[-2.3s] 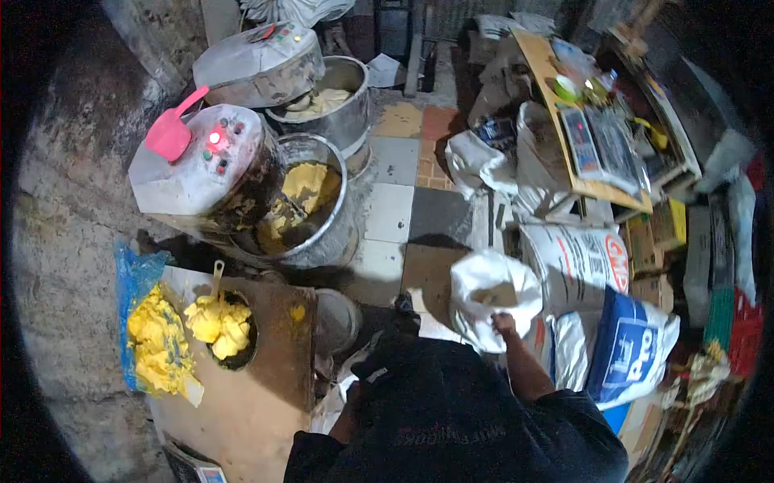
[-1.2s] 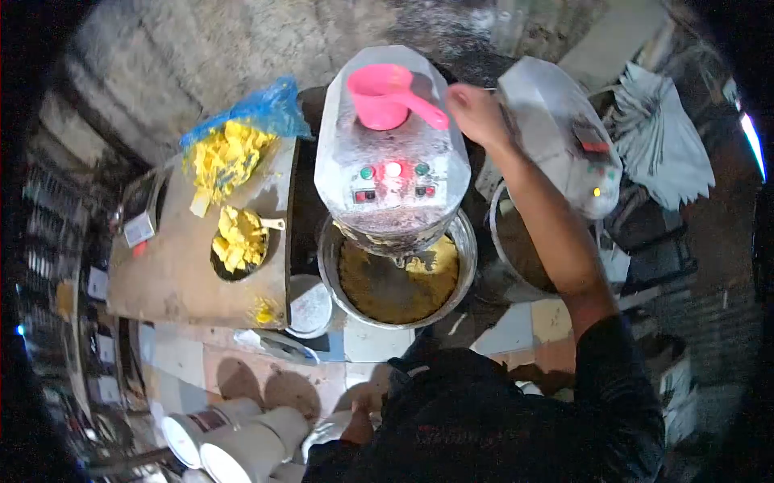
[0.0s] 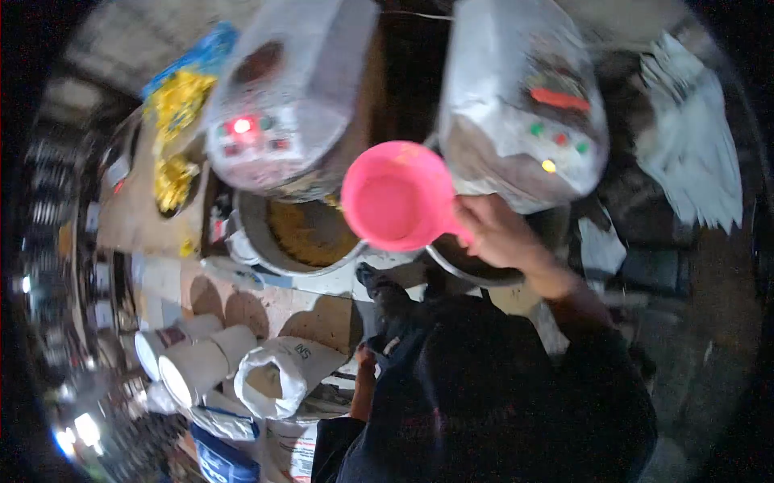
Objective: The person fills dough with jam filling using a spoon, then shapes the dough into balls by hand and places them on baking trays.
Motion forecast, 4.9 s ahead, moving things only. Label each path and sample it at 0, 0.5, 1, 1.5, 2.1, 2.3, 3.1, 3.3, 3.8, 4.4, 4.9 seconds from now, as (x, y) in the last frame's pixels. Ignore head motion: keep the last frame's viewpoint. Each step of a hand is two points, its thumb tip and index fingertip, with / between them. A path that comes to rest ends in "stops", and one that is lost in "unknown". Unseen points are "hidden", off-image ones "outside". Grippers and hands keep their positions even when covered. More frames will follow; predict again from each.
pink plastic scoop: (399, 197) (451, 246) (458, 250) (455, 254) (453, 256) (452, 256) (448, 260) stops
left hand: (361, 344)/(361, 344) (358, 322)/(353, 320) (361, 328)/(358, 325) (365, 332)/(366, 328) (362, 334)/(364, 332) (365, 330)/(365, 328) (370, 336)/(367, 336) (371, 337)/(367, 337) (369, 338)/(363, 339) stops
right hand: (450, 210)/(451, 221) (487, 269)/(487, 259) (491, 263)/(490, 268) (485, 273)/(485, 266) (484, 276)/(487, 269) (485, 275)/(486, 269) (482, 279)/(483, 273) stops

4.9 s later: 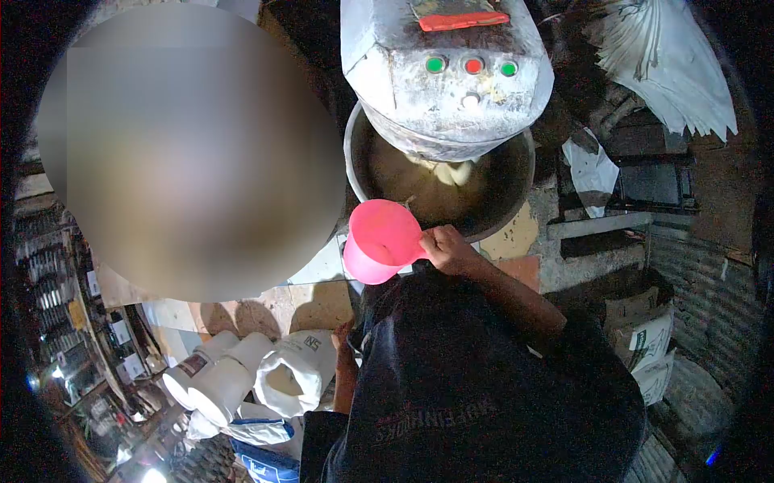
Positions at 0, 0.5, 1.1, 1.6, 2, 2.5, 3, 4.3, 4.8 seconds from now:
pink plastic scoop: (383, 240) (381, 242) (382, 239) (374, 234) (268, 208) (117, 152) (117, 141) hidden hidden
left hand: (351, 318)/(352, 321) (352, 323)/(350, 330) (358, 332)/(353, 326) (345, 323)/(348, 321) (334, 329)/(336, 329) (329, 375)/(332, 372) (300, 372)/(303, 369) unknown
right hand: (425, 250)/(424, 245) (424, 250)/(423, 245) (426, 247)/(426, 244) (414, 233)/(416, 237) (291, 201)/(315, 207) (113, 135)/(130, 138) (107, 135)/(122, 131) unknown

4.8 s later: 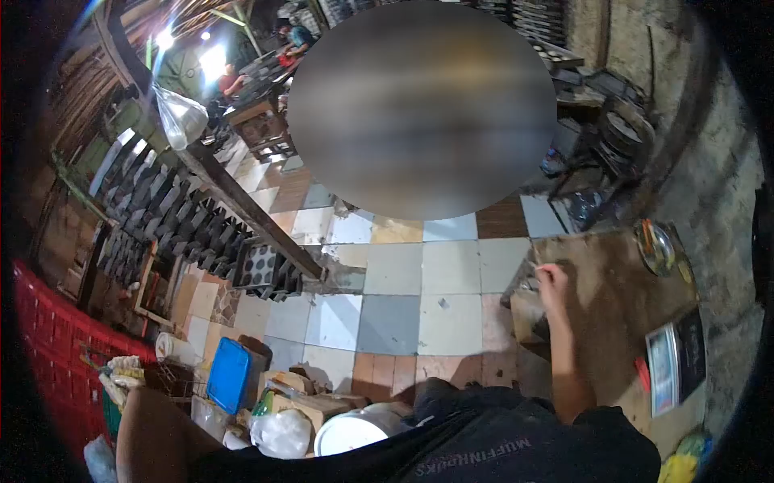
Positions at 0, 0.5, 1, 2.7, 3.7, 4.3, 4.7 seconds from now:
metal baking tray with dark round marks: (258, 266) (258, 266) (258, 266) (253, 232) (404, 35) (536, 48) (533, 45)

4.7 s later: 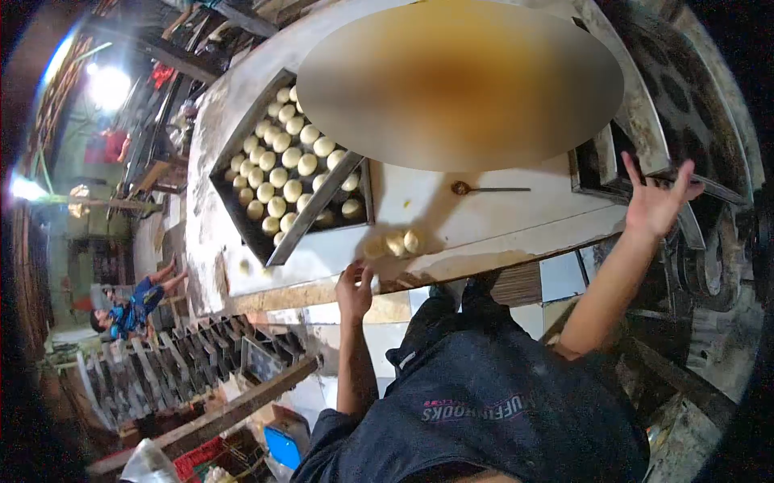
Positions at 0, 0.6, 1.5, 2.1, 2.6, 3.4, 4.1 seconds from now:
metal spoon: (486, 190) (486, 190) (486, 190) (483, 194) (465, 157) (422, 81) (445, 176)
pale dough ball: (374, 248) (313, 293) (333, 308) (388, 200) (386, 159) (369, 117) (369, 185)
left hand: (368, 269)/(361, 262) (314, 290)/(304, 288) (344, 312)/(350, 290) (379, 203)/(400, 191) (383, 163)/(385, 149) (348, 121)/(365, 115) (349, 189)/(366, 175)
right hand: (679, 160)/(694, 185) (453, 291)/(447, 285) (337, 291)/(337, 280) (493, 199)/(492, 186) (435, 87)/(433, 87) (436, 73)/(441, 85) (448, 177)/(447, 164)

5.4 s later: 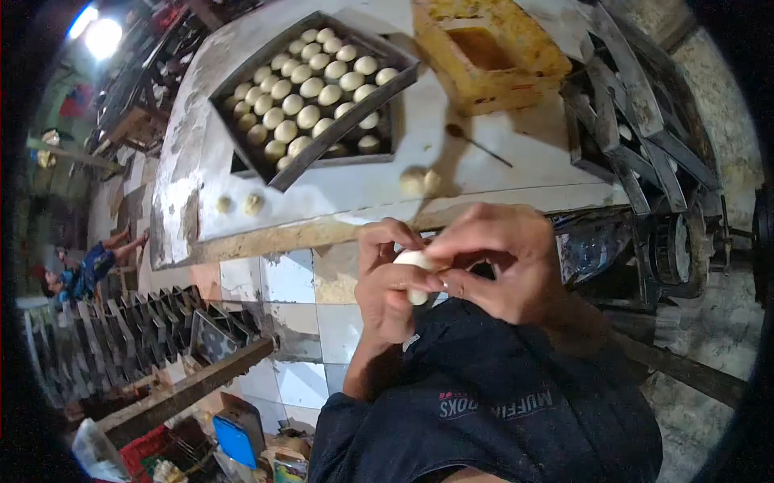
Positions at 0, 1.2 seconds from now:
left hand: (403, 309)/(430, 271) (662, 166)/(654, 129)
right hand: (437, 289)/(442, 259) (644, 94)/(634, 74)

